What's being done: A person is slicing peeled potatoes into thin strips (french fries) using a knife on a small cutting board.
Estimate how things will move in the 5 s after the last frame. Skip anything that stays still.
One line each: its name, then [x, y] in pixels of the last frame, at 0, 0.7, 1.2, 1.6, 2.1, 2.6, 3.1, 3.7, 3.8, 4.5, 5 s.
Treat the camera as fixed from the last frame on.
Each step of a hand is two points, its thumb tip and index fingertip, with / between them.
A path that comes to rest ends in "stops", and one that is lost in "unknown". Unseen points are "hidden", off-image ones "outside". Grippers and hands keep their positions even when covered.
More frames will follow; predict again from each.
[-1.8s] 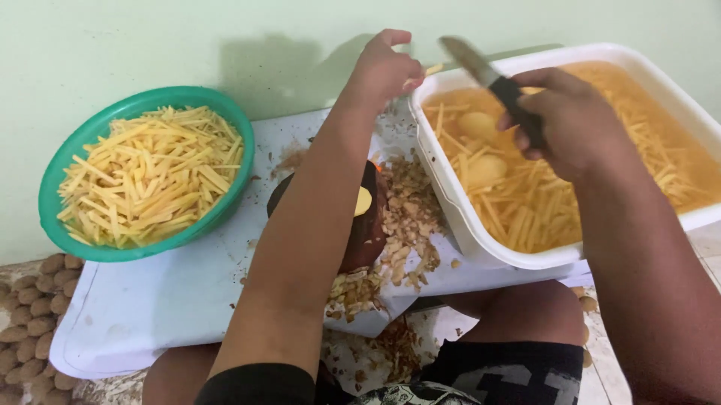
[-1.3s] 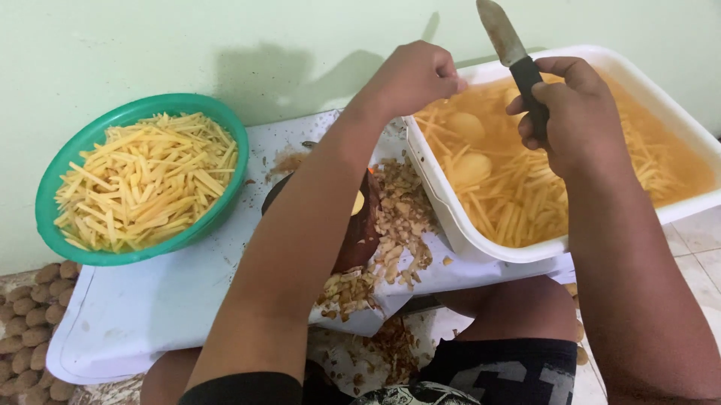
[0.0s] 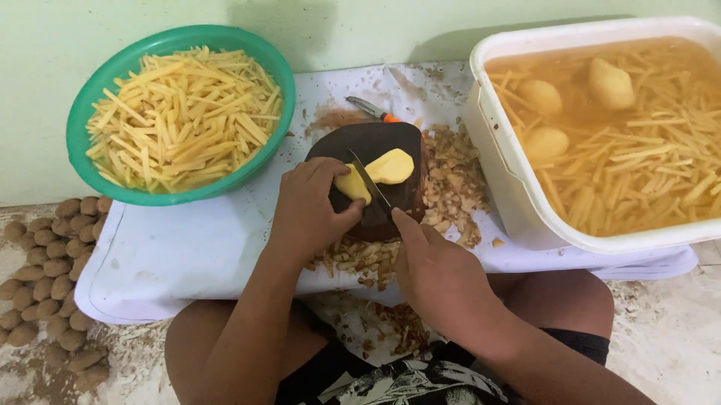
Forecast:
black-handled kitchen knife: [377, 195] [376, 195] [370, 189] [369, 200] [367, 183] [363, 202] [367, 193] [361, 197] stops
left hand: [358, 205]/[346, 171] [360, 203]/[345, 174] [360, 202]/[343, 173] [355, 201]/[343, 173] [354, 204]/[340, 174] [353, 203]/[339, 175] [351, 202]/[336, 178] [342, 203]/[332, 175] [341, 200]/[332, 175] [335, 193]/[330, 180] [334, 194]/[330, 182]
right hand: [405, 256]/[402, 210] [398, 238]/[393, 200] [396, 248]/[389, 202] [390, 255]/[380, 213] [396, 241]/[389, 192] [388, 259]/[380, 212] [393, 244]/[386, 201] [388, 263]/[382, 208] [386, 262]/[379, 211] [388, 255]/[383, 205] [387, 259]/[376, 209]

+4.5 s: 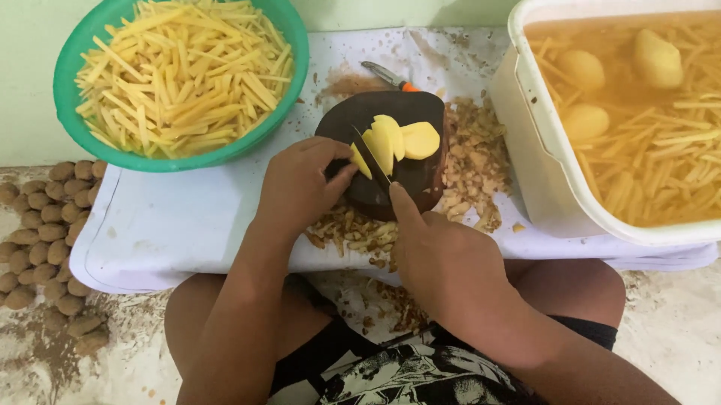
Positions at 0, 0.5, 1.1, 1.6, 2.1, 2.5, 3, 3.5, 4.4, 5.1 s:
black-handled kitchen knife: [380, 172] [375, 175] [383, 179] [383, 177] [385, 179] [380, 174] [378, 177] [372, 178] [371, 181] [391, 187]
left hand: [351, 169]/[346, 155] [350, 171]/[345, 157] [352, 169]/[349, 156] [354, 170]/[349, 155] [354, 167]/[350, 155] [353, 168]/[350, 155] [352, 169]/[349, 153] [347, 170]/[345, 163] [345, 169]/[324, 120] [349, 159]/[354, 159]
right hand: [406, 239]/[403, 185] [405, 243]/[396, 189] [409, 239]/[408, 186] [408, 239]/[407, 187] [405, 240]/[412, 187] [405, 241]/[403, 185] [402, 240]/[405, 186] [401, 237]/[395, 186] [410, 240]/[395, 199] [432, 233]/[402, 202]

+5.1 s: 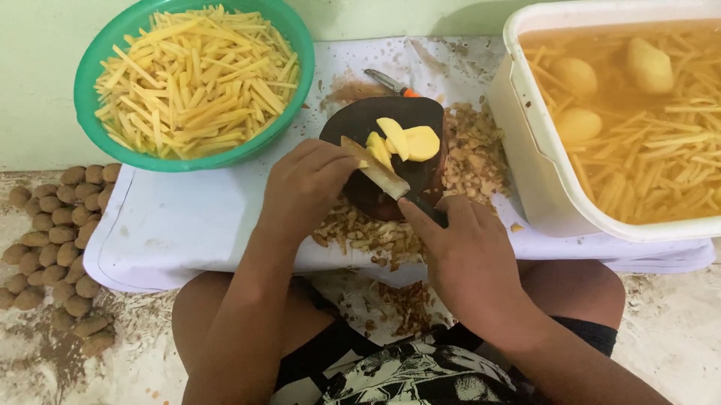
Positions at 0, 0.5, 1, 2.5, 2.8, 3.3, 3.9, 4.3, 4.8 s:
black-handled kitchen knife: [394, 187] [402, 174] [420, 170] [400, 187] [397, 191] [396, 186] [385, 185] [390, 183] [407, 186]
left hand: [354, 160]/[358, 159] [305, 133]/[305, 134] [312, 148]/[315, 148] [362, 181]/[357, 171] [365, 181]/[363, 168] [363, 182]/[361, 165] [360, 183]/[357, 166] [360, 186]/[355, 174] [364, 179]/[362, 175]
right hand: [434, 231]/[405, 201] [439, 234]/[427, 191] [451, 237]/[446, 185] [422, 244]/[422, 198] [422, 246]/[419, 200] [425, 246]/[420, 198] [410, 247]/[406, 198] [419, 236]/[416, 191] [439, 238]/[438, 193]

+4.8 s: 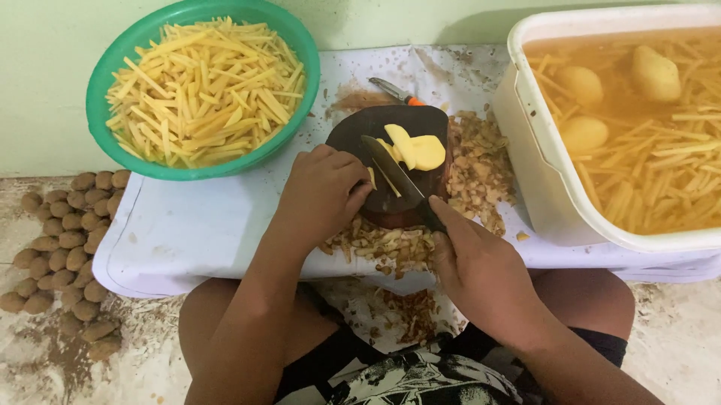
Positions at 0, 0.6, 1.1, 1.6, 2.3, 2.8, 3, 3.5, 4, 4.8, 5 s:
black-handled kitchen knife: [410, 194] [423, 185] [427, 185] [422, 185] [418, 188] [426, 183] [430, 179] [442, 181] [397, 200] stops
long potato slice in strips: hidden hidden hidden [384, 175] [384, 175] [384, 175] [384, 175] [384, 179] [367, 179] stops
left hand: [367, 186]/[365, 183] [362, 185]/[366, 186] [354, 168]/[355, 158] [218, 116]/[233, 98] [204, 108]/[210, 66] [212, 109]/[221, 75] [238, 80]/[245, 66] [363, 171]/[380, 169] [371, 198]/[358, 176] [374, 199]/[362, 154] [373, 195]/[364, 152]
right hand: [442, 246]/[441, 200] [456, 240]/[453, 197] [460, 239]/[457, 195] [457, 240]/[454, 200] [456, 241]/[446, 201] [464, 236]/[455, 194] [466, 232]/[462, 192] [477, 235]/[471, 193] [423, 252]/[423, 210] [422, 257]/[409, 206] [421, 261]/[411, 211]

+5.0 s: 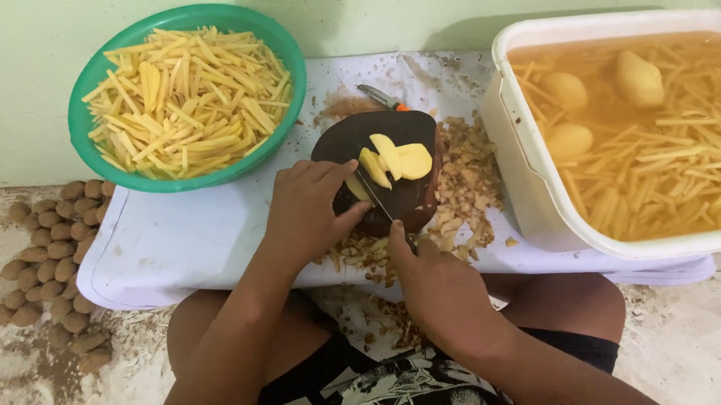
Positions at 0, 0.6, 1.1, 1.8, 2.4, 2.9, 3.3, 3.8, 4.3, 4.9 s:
black-handled kitchen knife: [383, 209] [384, 201] [380, 201] [381, 201] [376, 201] [369, 199] [383, 219] [403, 233] [396, 221] [405, 208]
left hand: [363, 205]/[354, 163] [364, 205]/[351, 184] [362, 205]/[352, 165] [361, 205]/[351, 172] [355, 202]/[347, 184] [356, 198]/[347, 187] [351, 200]/[344, 189] [351, 201]/[338, 178] [349, 211]/[363, 197] [344, 193]/[347, 190]
right hand: [412, 271]/[402, 220] [416, 261]/[410, 211] [409, 267]/[401, 214] [406, 262]/[403, 214] [407, 264]/[400, 212] [396, 257]/[385, 212] [420, 284]/[409, 232] [434, 294]/[419, 238] [440, 279]/[415, 231] [428, 249]/[430, 213]

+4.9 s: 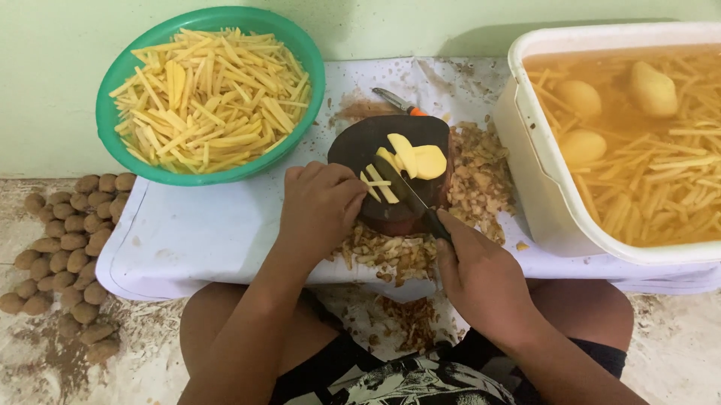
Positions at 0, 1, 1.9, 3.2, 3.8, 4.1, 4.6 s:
black-handled kitchen knife: [420, 208] [413, 213] [429, 227] [691, 142] [539, 189] [434, 218] [413, 210]
long potato slice in strips: [380, 186] [386, 184] [400, 197] hidden hidden hidden hidden
half-moon potato slice: [403, 153] [403, 153] [403, 153] [411, 149] [380, 164] [363, 172] [377, 184]
left hand: [362, 192]/[364, 189] [379, 187]/[373, 174] [378, 191]/[391, 182] [387, 181]/[404, 132] [389, 137]/[399, 123] [381, 195]/[385, 177] [380, 207]/[367, 172]
right hand: [443, 249]/[445, 214] [445, 238]/[431, 219] [471, 258]/[446, 235] [720, 220]/outside [574, 257]/[586, 212] [465, 268]/[459, 224] [437, 254]/[432, 215]

